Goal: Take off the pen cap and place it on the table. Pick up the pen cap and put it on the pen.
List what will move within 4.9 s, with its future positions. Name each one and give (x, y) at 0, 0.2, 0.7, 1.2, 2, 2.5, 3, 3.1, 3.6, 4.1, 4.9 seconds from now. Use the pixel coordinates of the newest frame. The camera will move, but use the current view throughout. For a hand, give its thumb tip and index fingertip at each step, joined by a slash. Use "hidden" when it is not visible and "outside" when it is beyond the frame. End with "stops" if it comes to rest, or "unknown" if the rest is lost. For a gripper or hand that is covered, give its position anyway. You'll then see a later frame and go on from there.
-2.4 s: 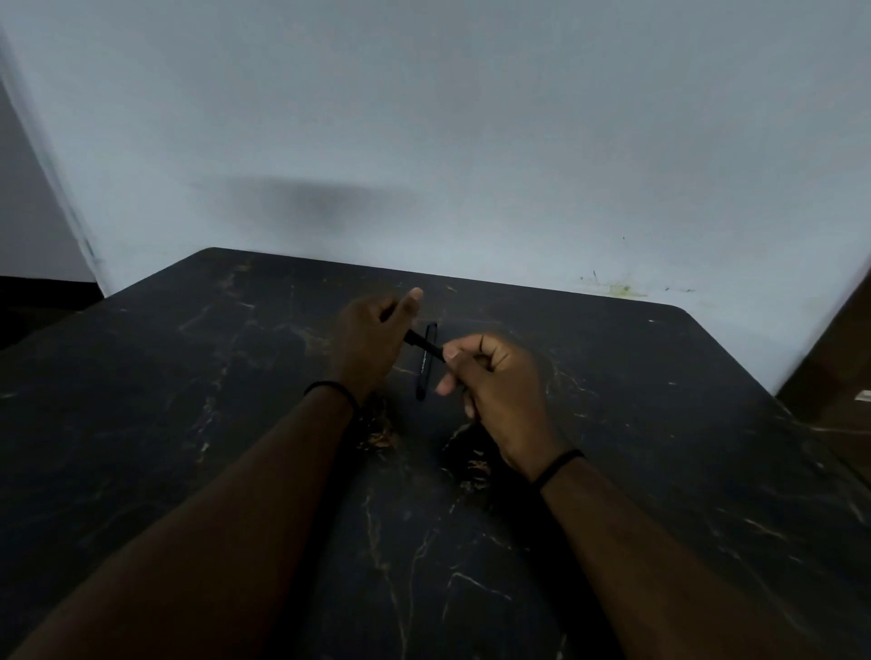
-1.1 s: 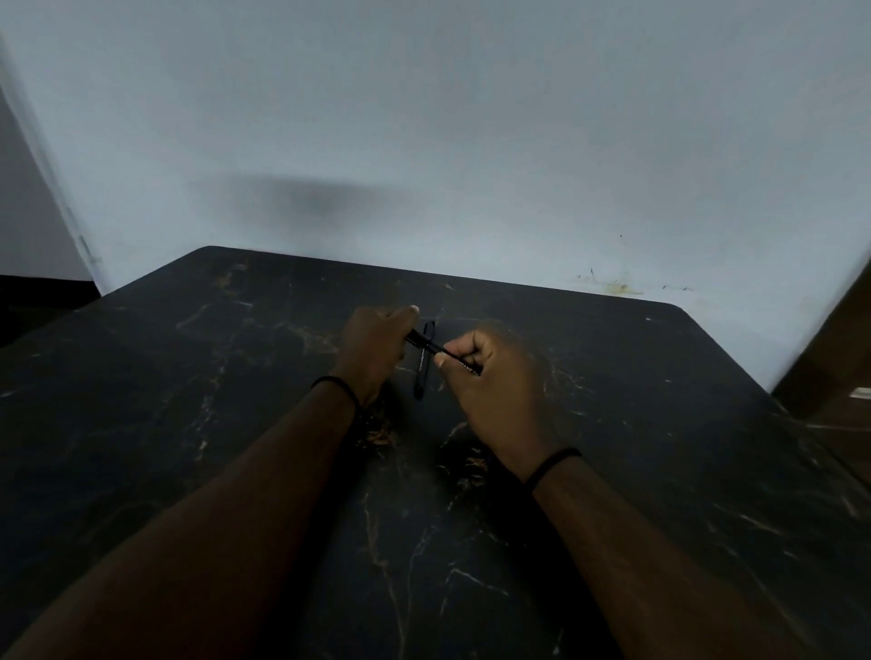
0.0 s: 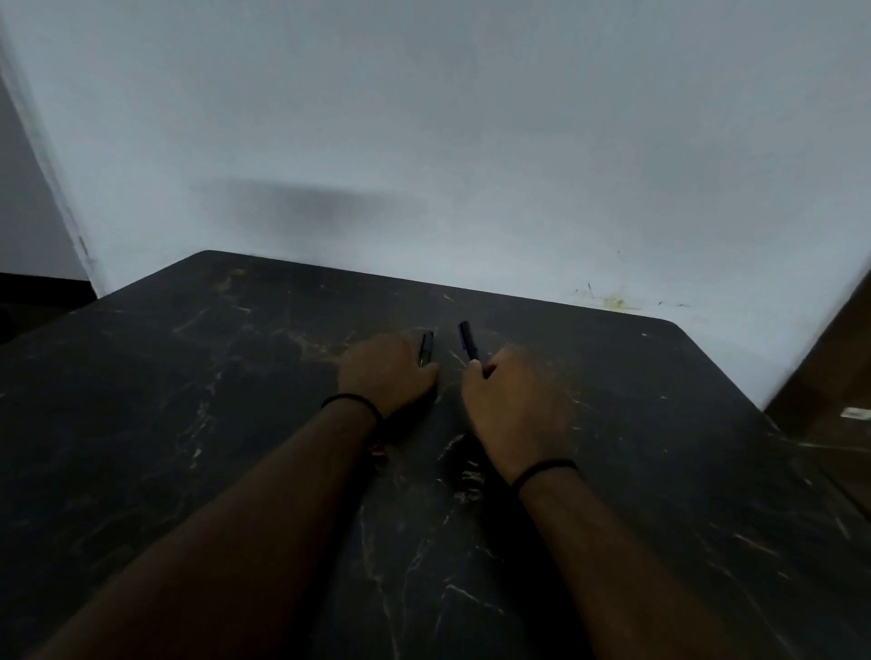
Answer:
black capped pen: (471, 350) (451, 352) (423, 338) (436, 396) stops
black pen with blue tip: (425, 350) (393, 332) (369, 325) (389, 312) (473, 346) (468, 365) (463, 367) (457, 366) (471, 371) (479, 353) (468, 362)
black pen cap: hidden hidden hidden hidden hidden hidden hidden hidden (376, 332) (385, 372) hidden
blue pen tip section: hidden hidden hidden hidden hidden hidden hidden hidden (453, 353) (468, 333) (456, 314)
left hand: (437, 354)/(408, 372) (407, 341)/(391, 360) (372, 317)/(367, 345) (392, 309)/(387, 335) (445, 306)/(453, 337) (437, 309)/(433, 356) (437, 309)/(431, 361) (428, 308)/(422, 356) (353, 293)/(364, 336) (372, 304)/(366, 310) (455, 323)/(488, 320)
right hand: (477, 353)/(489, 376) (461, 358)/(474, 369) (431, 345)/(445, 355) (488, 343)/(486, 366) (464, 355)/(474, 345) (459, 360)/(465, 383) (455, 363)/(468, 390) (448, 360)/(467, 390) (458, 361)/(483, 401) (479, 360)/(474, 362) (467, 349)/(443, 378)

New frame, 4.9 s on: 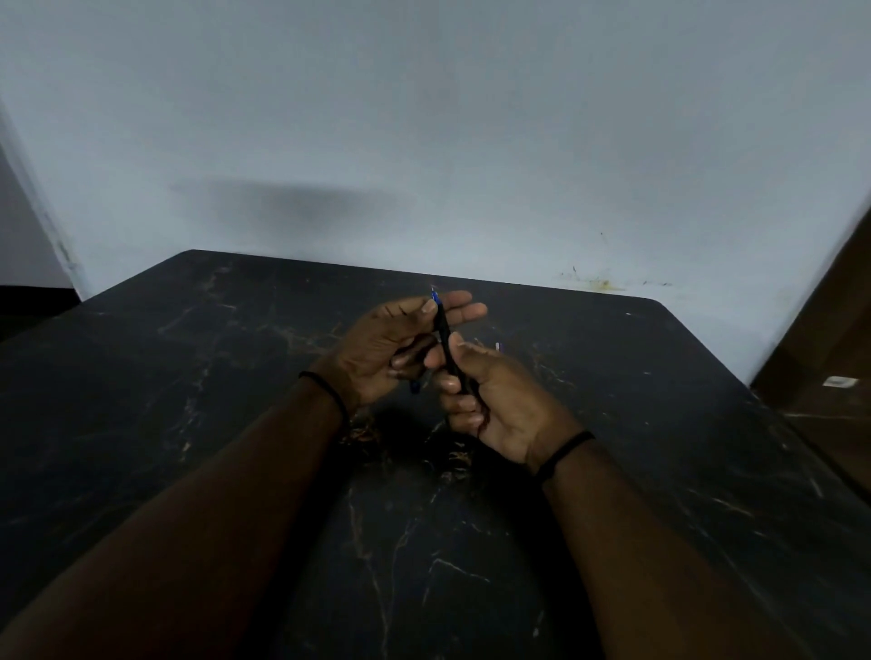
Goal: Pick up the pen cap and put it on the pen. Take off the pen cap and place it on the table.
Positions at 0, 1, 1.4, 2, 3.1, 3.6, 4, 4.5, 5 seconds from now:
black pen with blue tip: (449, 346) (453, 319) (452, 328) (452, 332) (450, 336) (461, 346) (470, 354) (478, 352) (482, 351)
blue pen tip section: (437, 299) (444, 286) (438, 291) (435, 293) (437, 300) (436, 303) (412, 291) (406, 343) (401, 389)
left hand: (436, 308)/(469, 304) (446, 290)/(464, 297) (439, 290)/(454, 293) (433, 292)/(452, 292) (442, 296)/(449, 301) (440, 297)/(444, 304) (409, 281)/(417, 291) (399, 321)/(379, 350) (390, 308)/(361, 345)
right hand: (448, 333)/(426, 362) (449, 327)/(435, 335) (463, 326)/(440, 343) (436, 341)/(446, 338) (458, 320)/(440, 336) (436, 337)/(453, 336) (454, 335)/(445, 348) (455, 335)/(452, 350) (460, 333)/(455, 346)

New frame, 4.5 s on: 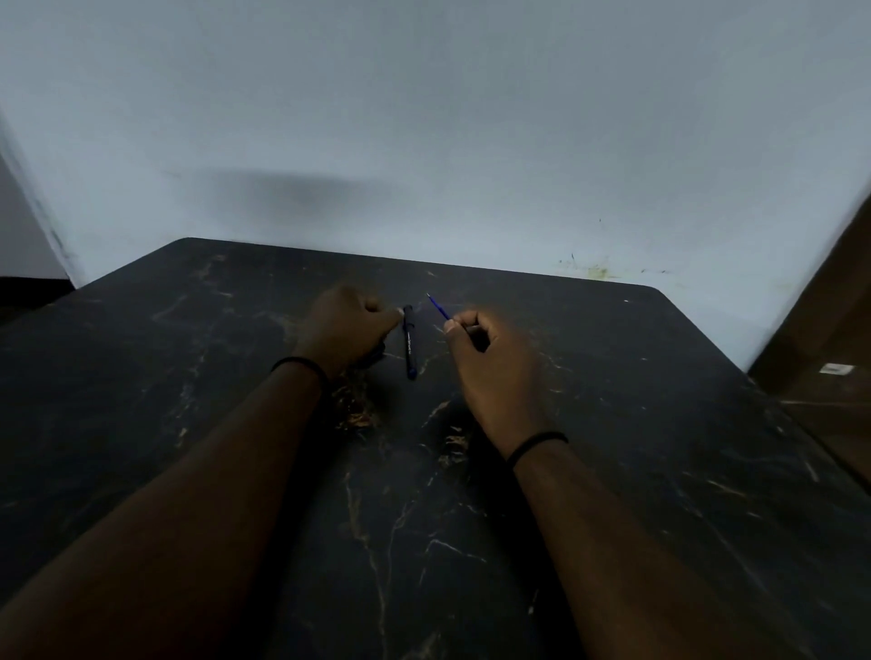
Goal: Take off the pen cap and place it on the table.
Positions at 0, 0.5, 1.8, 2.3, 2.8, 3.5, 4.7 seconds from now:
black pen with blue tip: (475, 337) (479, 337) (465, 312) stops
blue pen tip section: (406, 328) (404, 374) stops
blue ink refill: (440, 309) (445, 306) (540, 287) (522, 352) hidden hidden hidden
blue ink refill: hidden hidden (497, 361) (497, 361) (497, 361) (480, 368) (495, 347)
left hand: (396, 308)/(375, 336) (387, 294)/(358, 332) (469, 328)/(462, 334) (471, 328)/(462, 337) (467, 329)/(459, 334) (461, 327)/(457, 331) (464, 331)/(449, 338)
right hand: (452, 321)/(449, 336) (457, 318)/(452, 331) (543, 277)/(544, 280) (514, 333)/(519, 353) (504, 335)/(505, 347) (486, 340)/(471, 335) (495, 355)/(499, 340)

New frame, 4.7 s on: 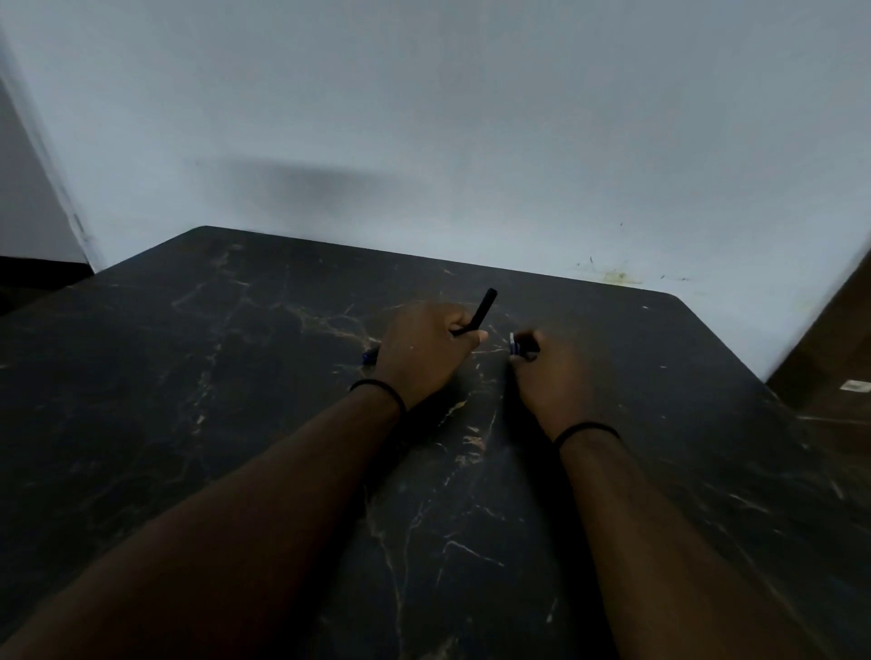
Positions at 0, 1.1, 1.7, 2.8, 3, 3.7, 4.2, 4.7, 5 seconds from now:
black pen with blue tip: (480, 312) (469, 302) (443, 288) (444, 296) (451, 301) (472, 301) (509, 312) (497, 312) (498, 313)
blue pen tip section: hidden hidden (423, 373) (423, 373) (423, 373) (423, 373) (423, 373) (423, 373) (417, 351)
blue ink refill: (512, 348) (468, 358) (475, 337) (526, 282) (537, 284) (513, 273) (542, 261) (498, 268) (501, 267)
left hand: (483, 331)/(468, 337) (473, 318)/(461, 329) (449, 301)/(444, 313) (444, 308)/(440, 305) (448, 310)/(444, 320) (471, 307)/(469, 304) (455, 279)/(441, 314) (413, 319)/(376, 339) (436, 370)/(396, 358)
right hand: (512, 356)/(516, 342) (471, 362)/(492, 362) (461, 361)/(488, 362) (516, 285)/(503, 288) (526, 286)/(515, 278) (497, 293)/(502, 290) (513, 291)/(516, 296) (488, 305)/(494, 315) (491, 305)/(497, 312)

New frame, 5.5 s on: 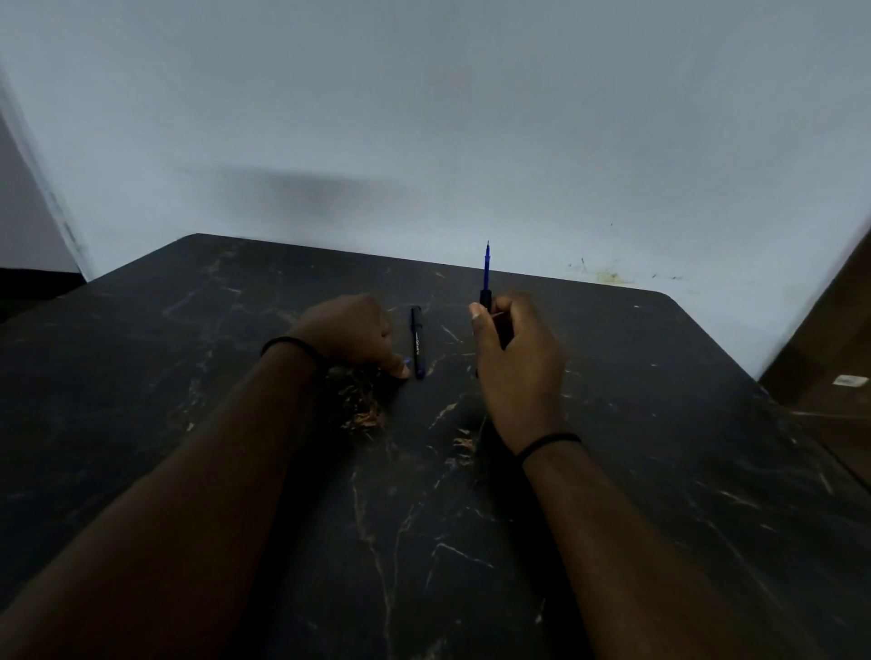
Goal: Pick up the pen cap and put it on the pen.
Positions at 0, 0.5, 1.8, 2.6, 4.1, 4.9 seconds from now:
black pen with blue tip: (486, 313) (460, 342) (461, 341) (460, 334) (457, 322) (453, 323)
blue pen tip section: (396, 316) (386, 275) (399, 279) (417, 289) (427, 294) (425, 294)
blue ink refill: (487, 268) (424, 313) (426, 312) (435, 310) hidden hidden
left hand: (405, 374)/(372, 363) (380, 265)/(391, 284) (391, 270)/(403, 287) (416, 286)/(419, 302) (430, 296)/(437, 308) (428, 298)/(435, 308)
right hand: (478, 304)/(483, 312) (443, 334)/(454, 354) (445, 335)/(456, 357) (446, 332)/(452, 328) (454, 323)/(466, 321) (455, 331)/(464, 347)

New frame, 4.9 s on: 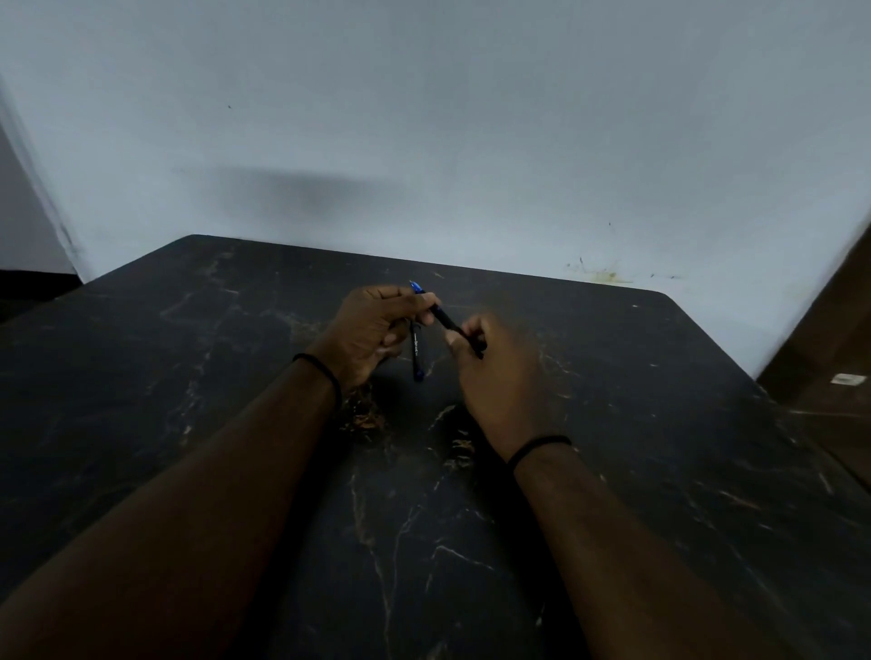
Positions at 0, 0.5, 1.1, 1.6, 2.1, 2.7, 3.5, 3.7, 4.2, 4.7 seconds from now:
black capped pen: (415, 350) (415, 350) (415, 350) (415, 350) (415, 350) (415, 350) (415, 350) (415, 350) (415, 350) (438, 331)
black pen with blue tip: (452, 324) (447, 327) (438, 320) (464, 313) (455, 315) (439, 335) (437, 341) (439, 341) (472, 327) (454, 348)
black pen cap: (374, 358) (374, 358) (374, 358) (377, 327) (379, 299) (391, 312) (403, 325) (406, 325) (458, 309) hidden
blue pen tip section: (423, 295) (424, 294) (419, 286) (448, 280) (434, 284) hidden hidden hidden hidden hidden
left hand: (427, 299)/(434, 309) (428, 300)/(434, 311) (419, 282)/(421, 310) (387, 344)/(361, 345) (386, 308)/(395, 295) (397, 322)/(412, 304) (408, 320)/(426, 314) (410, 321)/(423, 317) (418, 307)/(392, 341) (425, 345)/(413, 359)
right hand: (453, 332)/(462, 348) (437, 340)/(456, 338) (445, 329)/(430, 349) (469, 320)/(460, 345) (462, 324)/(458, 349) (459, 341)/(456, 358) (454, 346)/(450, 366) (452, 342)/(446, 366) (482, 335)/(482, 343) (465, 349)/(475, 351)

